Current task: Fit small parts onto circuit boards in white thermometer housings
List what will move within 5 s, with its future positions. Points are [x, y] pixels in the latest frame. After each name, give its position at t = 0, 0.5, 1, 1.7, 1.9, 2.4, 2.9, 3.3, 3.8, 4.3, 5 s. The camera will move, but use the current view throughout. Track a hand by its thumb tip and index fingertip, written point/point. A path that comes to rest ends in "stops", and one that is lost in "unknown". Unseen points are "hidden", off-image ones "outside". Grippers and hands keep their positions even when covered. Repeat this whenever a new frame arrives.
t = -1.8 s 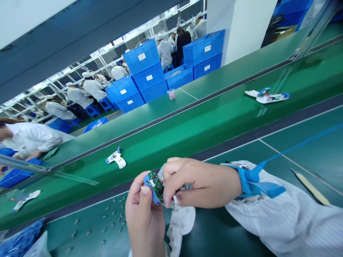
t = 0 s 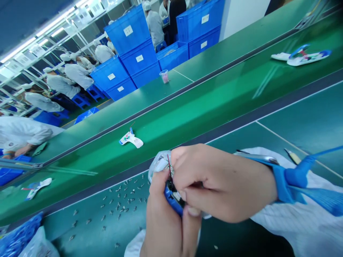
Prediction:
white thermometer housing with circuit board: hidden [186, 181] [211, 101] stops
white thermometer housing with circuit board: [131, 138] [131, 138] [131, 138] [118, 139] [100, 157] hidden hidden [102, 171] [114, 212] hidden hidden
left hand: [189, 193]/[173, 165] [185, 180]/[169, 158] [190, 196]/[184, 173] [156, 172]/[163, 176] [154, 175]/[164, 177] [138, 179]/[159, 187] [135, 170]/[163, 221] [115, 178]/[117, 161] [139, 178]/[110, 169] [164, 183]/[149, 167] [167, 199]/[142, 173]
right hand: [185, 189]/[214, 193] [178, 162]/[192, 171] [163, 126]/[166, 123] [151, 151]/[150, 145] [153, 161]/[141, 153] [161, 157]/[143, 153] [158, 157]/[144, 152] [164, 155]/[146, 144] [156, 170]/[143, 144] [156, 178]/[163, 184] [166, 188]/[162, 198]

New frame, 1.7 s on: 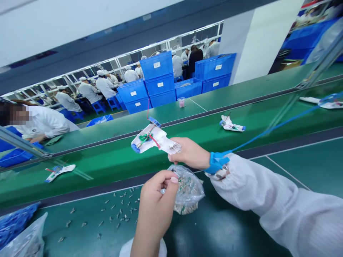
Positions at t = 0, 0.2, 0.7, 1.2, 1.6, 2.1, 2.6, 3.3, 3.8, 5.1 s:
white thermometer housing with circuit board: [154, 139] [154, 145] [165, 151] [163, 168] [161, 152] [169, 180] [208, 182] [207, 196] [203, 190] [200, 178]
left hand: [175, 177]/[180, 183] [176, 176]/[184, 181] [168, 173]/[188, 181] [161, 168]/[189, 212] [148, 168]/[147, 157] [160, 178]/[140, 163] [181, 189]/[172, 169] [186, 202]/[168, 172] [182, 197]/[165, 171] [181, 185]/[164, 161]
right hand: [168, 160]/[168, 154] [173, 166]/[164, 157] [183, 163]/[171, 155] [181, 162]/[172, 154] [183, 164]/[169, 150] [178, 173]/[168, 149] [181, 178]/[187, 184] [188, 189]/[183, 197] [185, 180]/[189, 183] [181, 171]/[181, 186]

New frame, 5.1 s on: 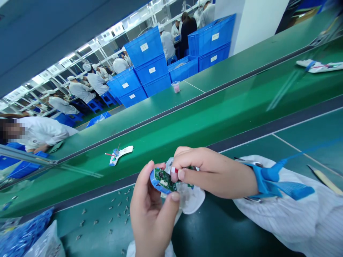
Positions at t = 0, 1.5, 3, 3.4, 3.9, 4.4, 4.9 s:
white thermometer housing with circuit board: [186, 193] [199, 195] [198, 190] [197, 187] [200, 135] [228, 104] [228, 104]
white thermometer housing with circuit board: [120, 153] [120, 153] [120, 153] [120, 153] [120, 153] [174, 131] [161, 130]
left hand: [176, 186]/[153, 164] [184, 194]/[176, 169] [194, 194]/[188, 174] [196, 192]/[192, 177] [181, 182]/[169, 163] [211, 213]/[204, 186] [158, 162]/[165, 159]
right hand: [174, 171]/[176, 187] [192, 182]/[207, 199] [198, 187]/[223, 201] [198, 186]/[222, 196] [208, 115]/[210, 123] [180, 131]/[180, 126] [175, 135]/[176, 136]

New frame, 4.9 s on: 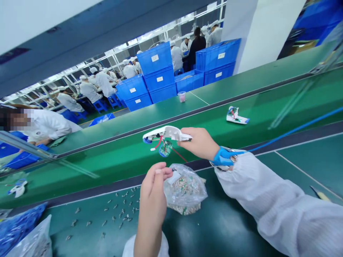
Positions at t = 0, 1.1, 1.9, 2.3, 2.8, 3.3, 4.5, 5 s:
white thermometer housing with circuit board: [166, 135] [165, 170] [188, 197] [195, 201] [185, 198] [192, 199] [199, 205] [199, 211]
left hand: [162, 165]/[168, 163] [147, 166]/[139, 164] [182, 182]/[175, 168] [183, 179]/[176, 168] [162, 173]/[164, 166] [165, 175]/[165, 166] [191, 192]/[183, 173] [193, 202]/[179, 179]
right hand: [179, 141]/[179, 142] [173, 165]/[166, 153] [178, 179]/[185, 183] [181, 175]/[188, 180] [186, 179]/[173, 180] [181, 170]/[189, 183] [194, 181]/[211, 197] [198, 188]/[221, 197]

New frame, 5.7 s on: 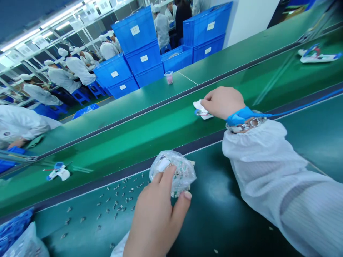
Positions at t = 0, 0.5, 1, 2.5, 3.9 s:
white thermometer housing with circuit board: [203, 110] [224, 107] stops
left hand: [182, 187]/[176, 167] [184, 211]/[180, 186] outside/[193, 233] outside unknown
right hand: [202, 101]/[205, 108] [218, 141]/[211, 140] [237, 219]/[222, 195] [182, 211]/[180, 218] outside

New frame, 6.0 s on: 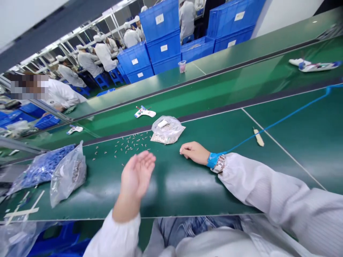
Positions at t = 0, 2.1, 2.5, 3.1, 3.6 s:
white thermometer housing with circuit board: [145, 113] [158, 93] [167, 123] [164, 120] [154, 105]
right hand: [177, 150]/[180, 154] [171, 106]/[168, 103] [187, 124]/[170, 126] [184, 125]/[166, 130] [161, 102]/[160, 105]

